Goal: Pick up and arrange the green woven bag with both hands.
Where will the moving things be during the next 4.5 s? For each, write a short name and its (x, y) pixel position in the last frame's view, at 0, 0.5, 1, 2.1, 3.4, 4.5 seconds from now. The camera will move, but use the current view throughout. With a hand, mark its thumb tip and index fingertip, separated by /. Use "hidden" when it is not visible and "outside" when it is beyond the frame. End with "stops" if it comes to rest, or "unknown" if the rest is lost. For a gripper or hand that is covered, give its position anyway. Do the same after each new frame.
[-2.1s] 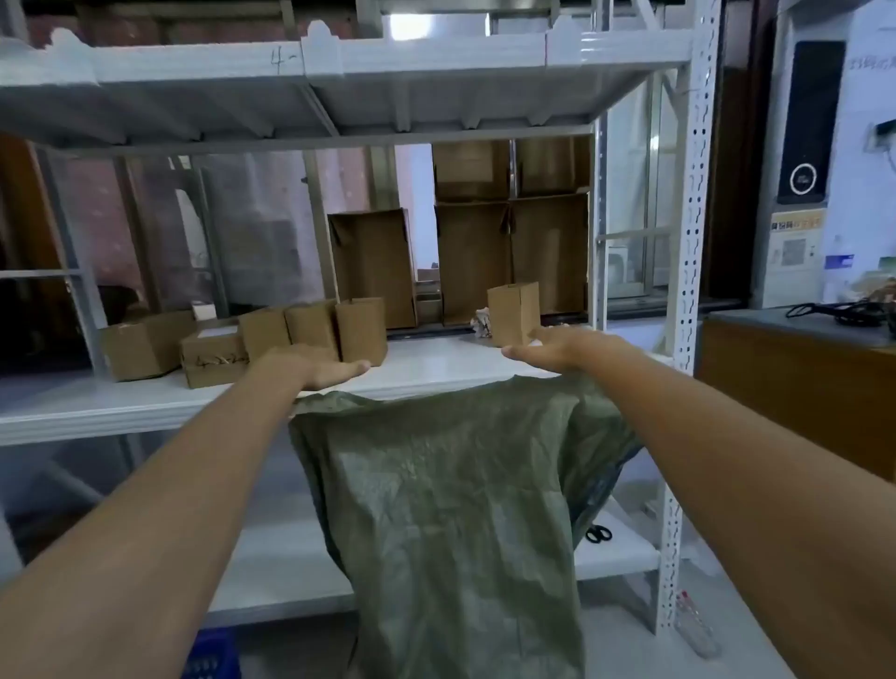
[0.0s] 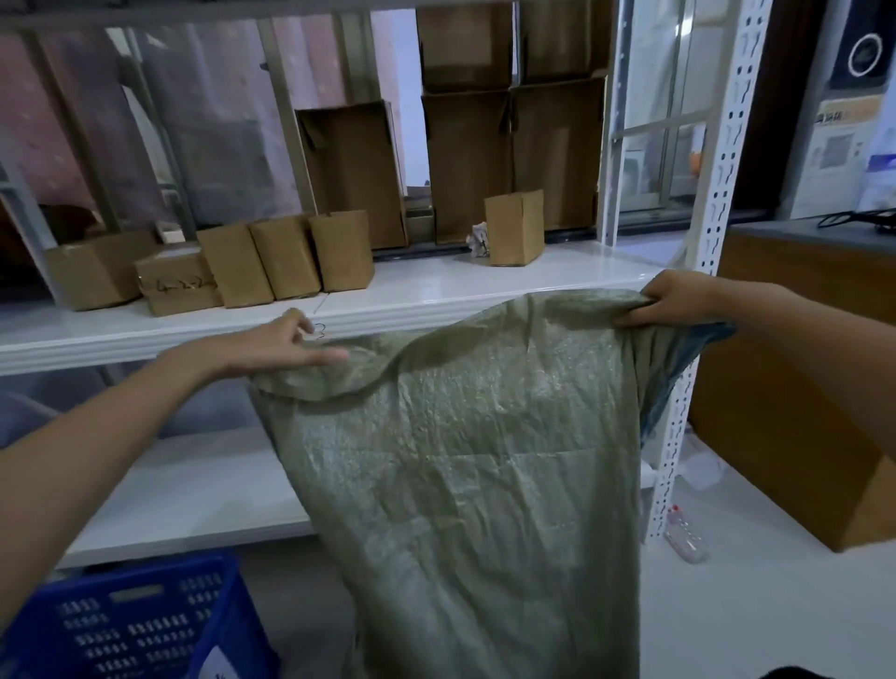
green woven bag: (483, 483) (483, 477) (484, 464) (464, 438) (459, 421) (453, 426)
left hand: (348, 352)/(319, 346) (266, 340)/(277, 338) (278, 328)/(266, 334) (302, 357)/(293, 381) (294, 351)/(301, 341) (353, 365)/(340, 339)
right hand: (614, 321)/(646, 328) (623, 318)/(666, 315) (650, 306)/(684, 316) (616, 343)/(665, 334) (618, 323)/(604, 315) (516, 320)/(528, 307)

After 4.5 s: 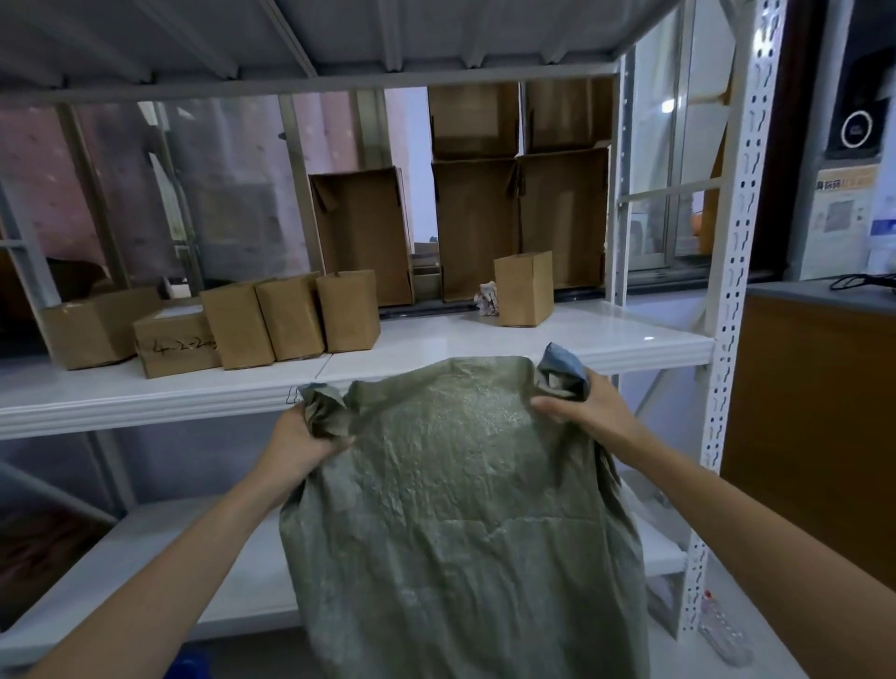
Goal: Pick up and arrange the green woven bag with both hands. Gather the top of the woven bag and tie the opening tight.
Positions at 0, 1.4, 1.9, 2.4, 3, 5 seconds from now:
green woven bag: (465, 518) (464, 532) (461, 544) (459, 547) (446, 554) (440, 588)
left hand: (353, 443)/(340, 413) (428, 394)/(425, 388) (443, 372)/(455, 380) (450, 393)/(459, 393) (453, 430)/(436, 406) (444, 495)/(443, 486)
right hand: (533, 395)/(544, 379) (476, 380)/(475, 390) (442, 370)/(435, 397) (399, 414)/(417, 401) (399, 433)/(397, 411) (395, 458)/(408, 463)

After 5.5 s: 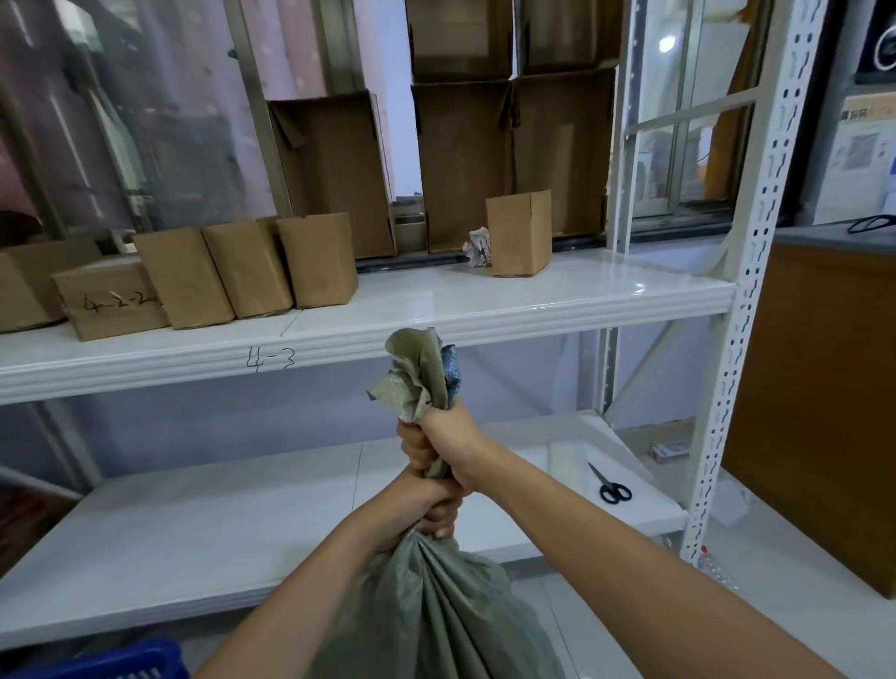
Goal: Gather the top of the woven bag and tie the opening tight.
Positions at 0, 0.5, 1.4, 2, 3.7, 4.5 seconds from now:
green woven bag: (427, 574) (436, 569) (427, 560) (431, 568) (448, 437) (447, 444)
left hand: (465, 497)/(442, 496) (478, 483)/(469, 495) (459, 391)/(438, 439) (473, 372)/(434, 411) (459, 350)/(437, 382) (461, 352)/(439, 382)
right hand: (403, 411)/(428, 420) (387, 395)/(414, 409) (385, 497)/(388, 454) (403, 476)/(420, 482) (534, 500)/(534, 494) (531, 555)/(523, 530)

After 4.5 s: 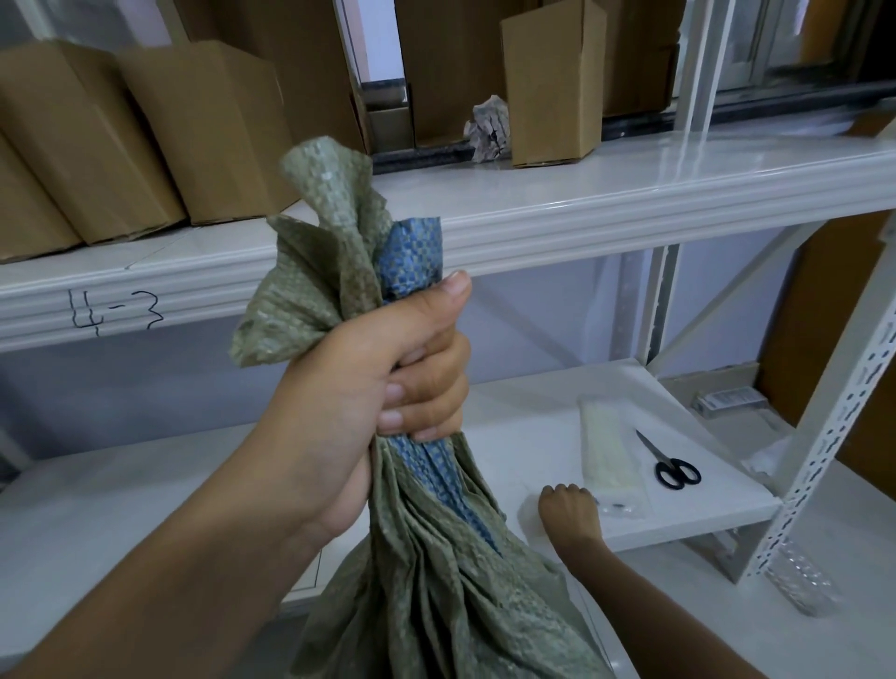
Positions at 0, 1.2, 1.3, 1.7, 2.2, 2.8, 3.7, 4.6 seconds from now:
white zip tie: hidden (635, 496) (678, 550) (742, 670) outside outside hidden hidden
right hand: (569, 565)/(558, 535) (629, 494)/(692, 490) (671, 544)/(726, 549) (895, 626)/outside outside outside outside unknown

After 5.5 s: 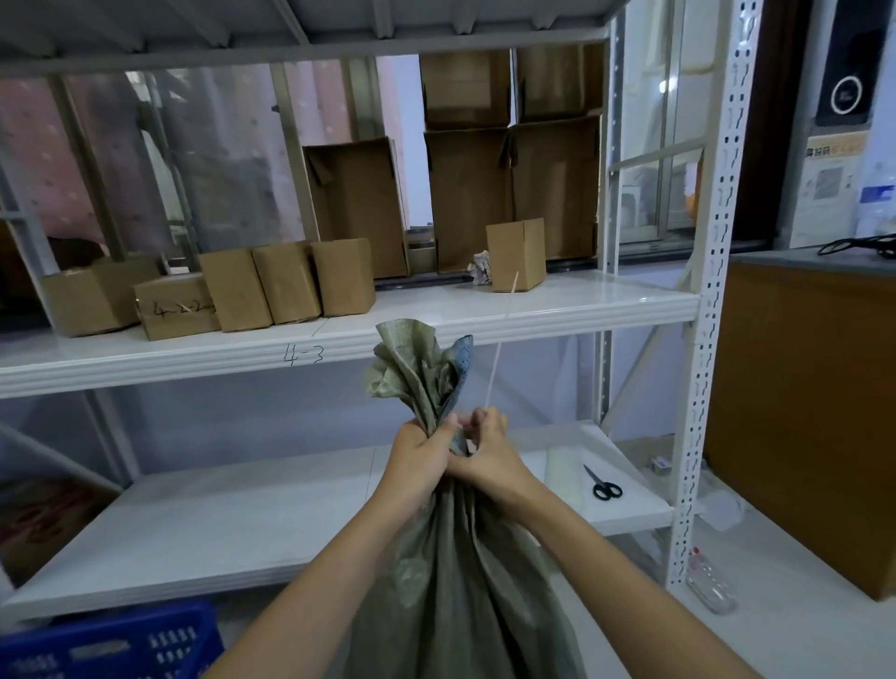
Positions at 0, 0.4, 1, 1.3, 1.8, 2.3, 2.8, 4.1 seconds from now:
green woven bag: (455, 553) (463, 548) (454, 557) (453, 555) (450, 562) (438, 566) (430, 573) (449, 561)
white zip tie: (494, 371) (498, 423) (473, 431) (495, 433) (459, 466) (403, 473) hidden (442, 447)
left hand: (450, 412)/(473, 421) (463, 410)/(456, 449) (447, 413)/(451, 434) (440, 421)/(439, 443) (443, 426)/(442, 444) (460, 417)/(452, 431) (452, 433)/(451, 442) (425, 464)/(436, 468)
right hand: (429, 454)/(457, 433) (528, 424)/(521, 448) (463, 433)/(453, 440) (469, 436)/(466, 440) (459, 468)/(446, 457) (416, 471)/(414, 472) (404, 457)/(394, 460) (444, 448)/(439, 457)

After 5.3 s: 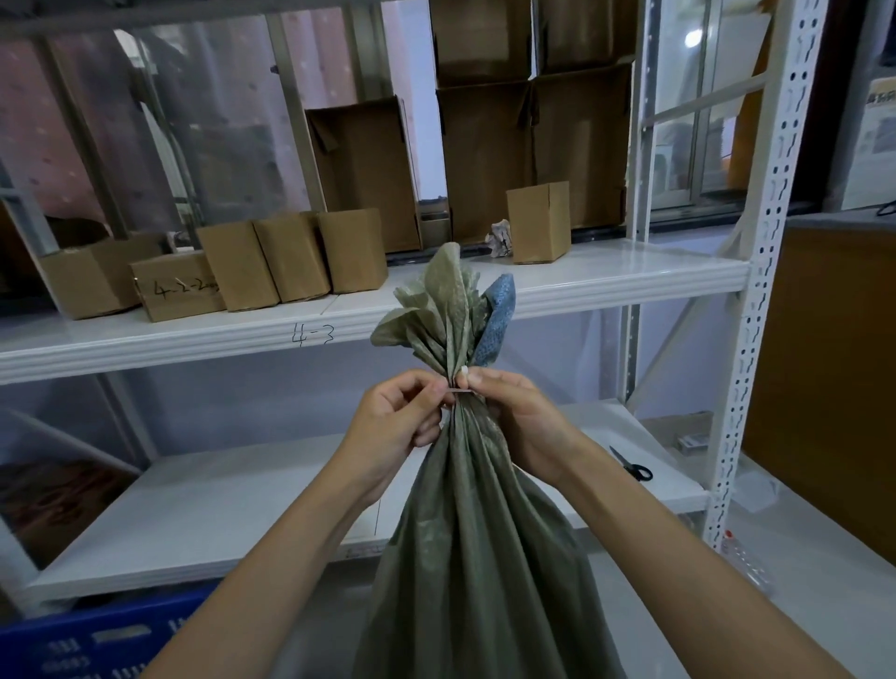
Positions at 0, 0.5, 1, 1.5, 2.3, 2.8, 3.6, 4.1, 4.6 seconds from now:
green woven bag: (473, 518) (480, 547) (483, 544) (483, 545) (486, 558) (487, 560) (492, 564) stops
white zip tie: (459, 388) (461, 417) (468, 405) (468, 411) (468, 425) (462, 428) (470, 428) (480, 446) (477, 448)
left hand: (444, 385)/(448, 399) (451, 408)/(453, 424) (458, 402)/(447, 437) (462, 413)/(452, 449) (465, 425)/(453, 459) (470, 434)/(470, 466) (470, 430)/(457, 423) (480, 450)/(477, 454) (473, 454)/(471, 459)
right hand: (460, 379)/(448, 394) (466, 410)/(460, 419) (470, 412)/(459, 428) (471, 418)/(458, 430) (470, 425)/(468, 432) (463, 427)/(470, 435) (473, 432)/(472, 435) (486, 449)/(476, 446) (480, 445)/(476, 453)

